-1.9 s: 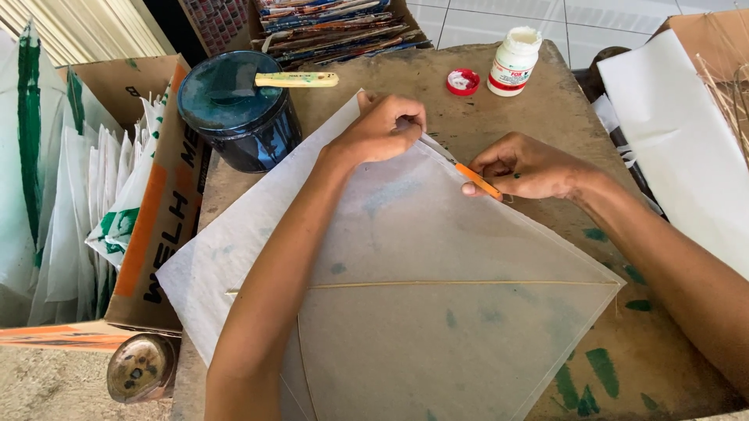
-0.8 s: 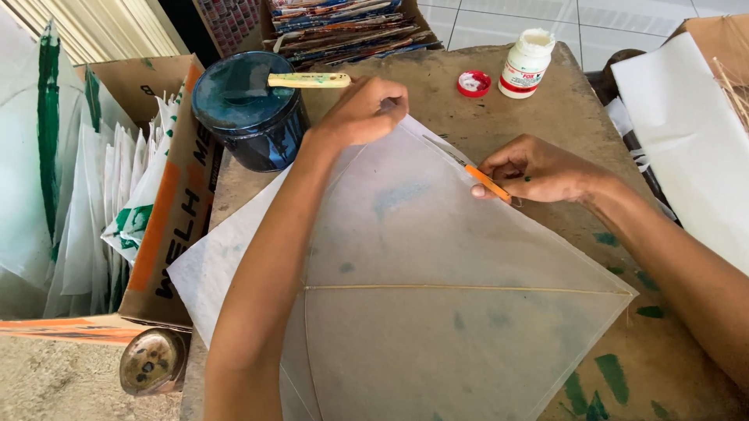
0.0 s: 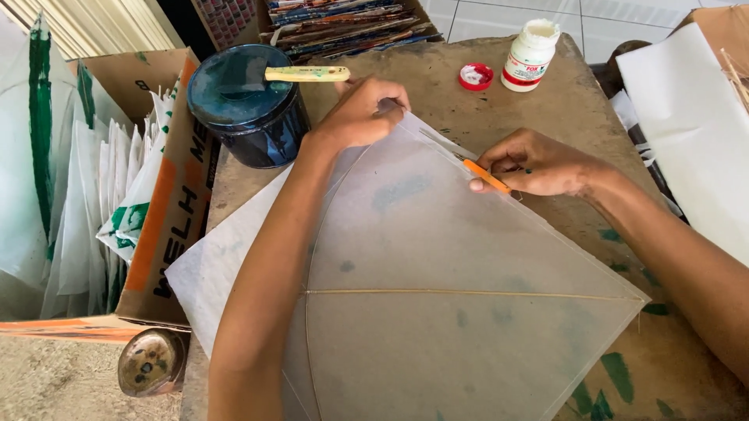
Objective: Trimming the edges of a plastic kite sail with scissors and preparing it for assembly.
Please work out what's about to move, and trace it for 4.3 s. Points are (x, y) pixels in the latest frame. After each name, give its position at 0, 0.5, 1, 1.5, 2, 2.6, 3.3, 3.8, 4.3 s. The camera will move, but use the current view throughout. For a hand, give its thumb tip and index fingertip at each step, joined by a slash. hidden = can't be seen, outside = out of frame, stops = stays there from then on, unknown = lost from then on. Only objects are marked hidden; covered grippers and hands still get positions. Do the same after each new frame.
orange-handled scissors: (472, 166) (471, 167) (469, 163) (469, 163) (465, 162) (463, 160) (459, 159) stops
right hand: (476, 188)/(477, 191) (472, 189)/(472, 191) (471, 186)/(471, 190) (469, 183)/(472, 187) (468, 182)/(469, 185) (466, 181)/(465, 183) (460, 182)/(464, 184) (456, 181)/(461, 182) (453, 178)/(456, 180)

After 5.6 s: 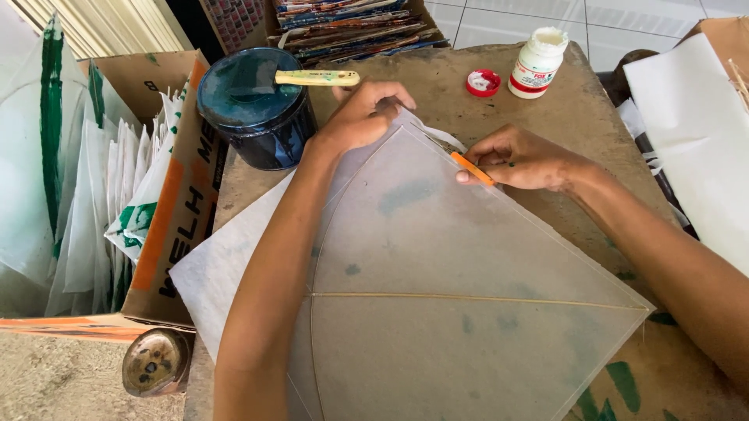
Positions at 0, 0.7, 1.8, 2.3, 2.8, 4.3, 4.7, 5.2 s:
orange-handled scissors: (460, 159) (454, 158) (454, 157) (454, 156) (451, 153) stops
right hand: (456, 179)/(460, 181) (452, 177)/(457, 178) (450, 176)/(468, 186) (448, 175)/(473, 184) (445, 171)/(467, 182) stops

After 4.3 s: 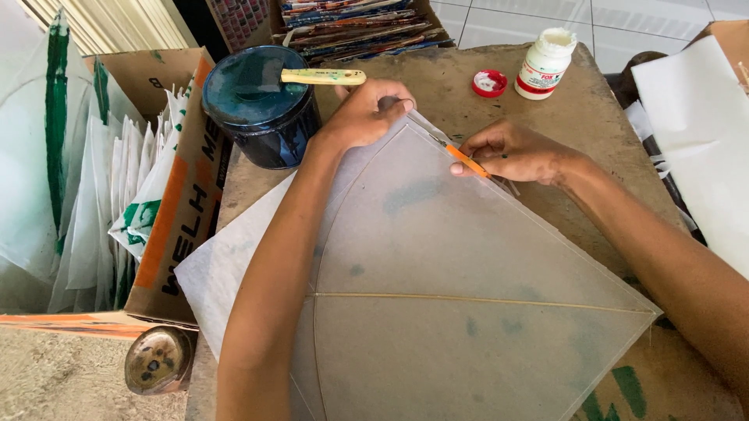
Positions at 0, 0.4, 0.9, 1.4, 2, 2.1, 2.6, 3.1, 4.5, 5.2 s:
left hand: (411, 102)/(416, 111) (409, 101)/(415, 111) (409, 102)/(415, 113) (410, 102)/(416, 111) (410, 101)/(415, 111) (410, 100)/(415, 112) (410, 101)/(416, 109) (408, 102)/(415, 112) (408, 101)/(415, 112) (396, 97)/(415, 102)

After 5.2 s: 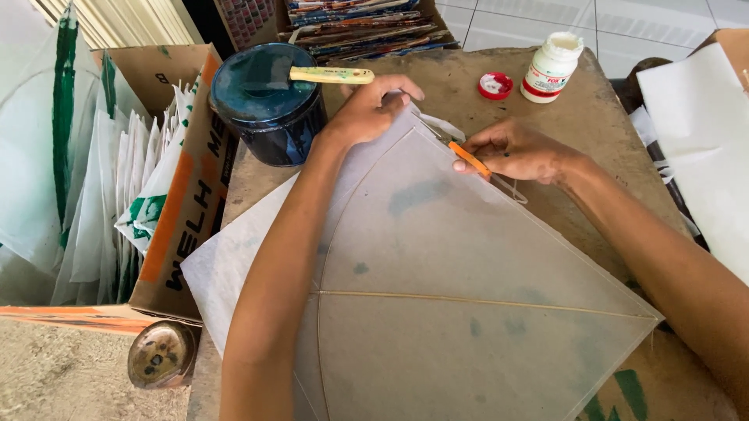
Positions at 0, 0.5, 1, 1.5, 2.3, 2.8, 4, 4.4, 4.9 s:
left hand: (404, 98)/(423, 103) (407, 96)/(423, 103) (406, 95)/(421, 102) (405, 95)/(421, 101) (400, 92)/(415, 93) stops
right hand: (452, 168)/(469, 177) (451, 168)/(458, 175) (450, 169)/(452, 172) (449, 167)/(470, 176) (449, 165)/(466, 175) (446, 160)/(460, 173) (446, 161)/(463, 173) (443, 161)/(464, 171) (443, 159)/(453, 167)

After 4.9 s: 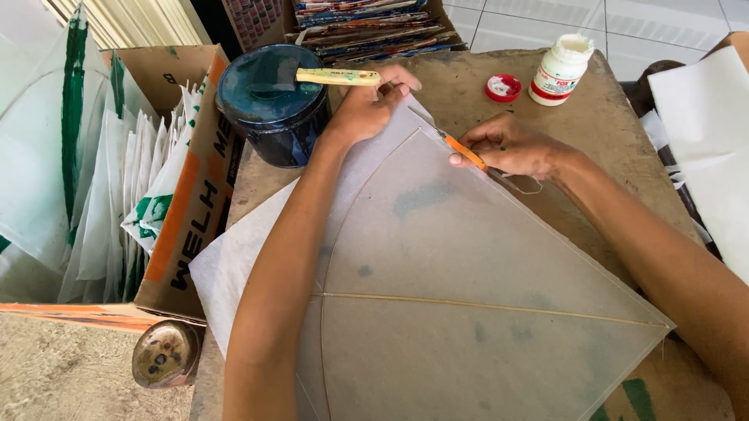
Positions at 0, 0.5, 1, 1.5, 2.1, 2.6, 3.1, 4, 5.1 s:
orange-handled scissors: (453, 143) (450, 143) (450, 142) (453, 144) (476, 142) (497, 155) (470, 93) (529, 129) (482, 141)
left hand: (404, 89)/(420, 90) (404, 88)/(417, 91) (403, 88)/(418, 89) (400, 111)/(407, 97) (391, 114)/(407, 111) (406, 121)/(414, 117) (409, 144)/(415, 143) (408, 156)/(412, 156) (397, 150)/(414, 155)
right hand: (449, 161)/(459, 169) (445, 160)/(463, 169) (446, 160)/(458, 169) (448, 163)/(466, 171) (468, 158)/(501, 169) (493, 179)/(503, 176) (454, 117)/(460, 119) (506, 143)/(548, 158) (463, 149)/(482, 168)

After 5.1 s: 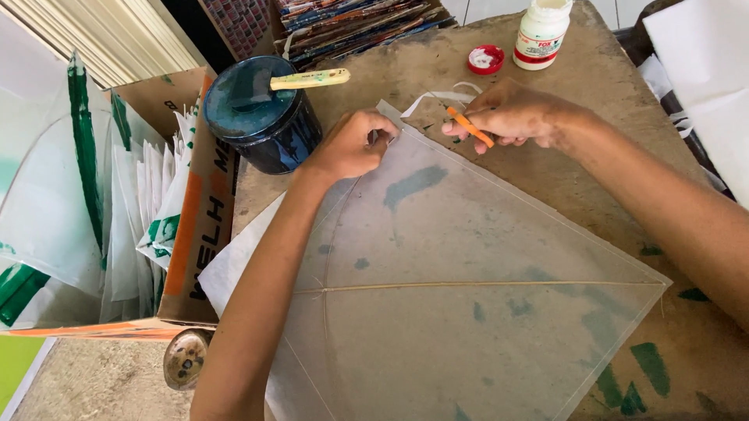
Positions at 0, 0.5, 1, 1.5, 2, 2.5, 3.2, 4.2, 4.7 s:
orange-handled scissors: (460, 119) (444, 122) (446, 121) (449, 125) (502, 127) (434, 110) (405, 94) (421, 58) (435, 120)
left hand: (379, 141)/(398, 143) (392, 139)/(401, 136) (408, 117)/(402, 104) (401, 104)/(406, 99) (405, 102)/(404, 105) (381, 102)/(380, 86) (383, 98)/(383, 95) (377, 92)/(381, 94) (373, 90)/(377, 88)
right hand: (441, 130)/(465, 146) (434, 139)/(443, 141) (436, 137)/(445, 139) (444, 138)/(446, 139) (495, 152)/(512, 159) (437, 130)/(433, 125) (403, 124)/(412, 100) (422, 85)/(421, 73) (433, 136)/(442, 144)

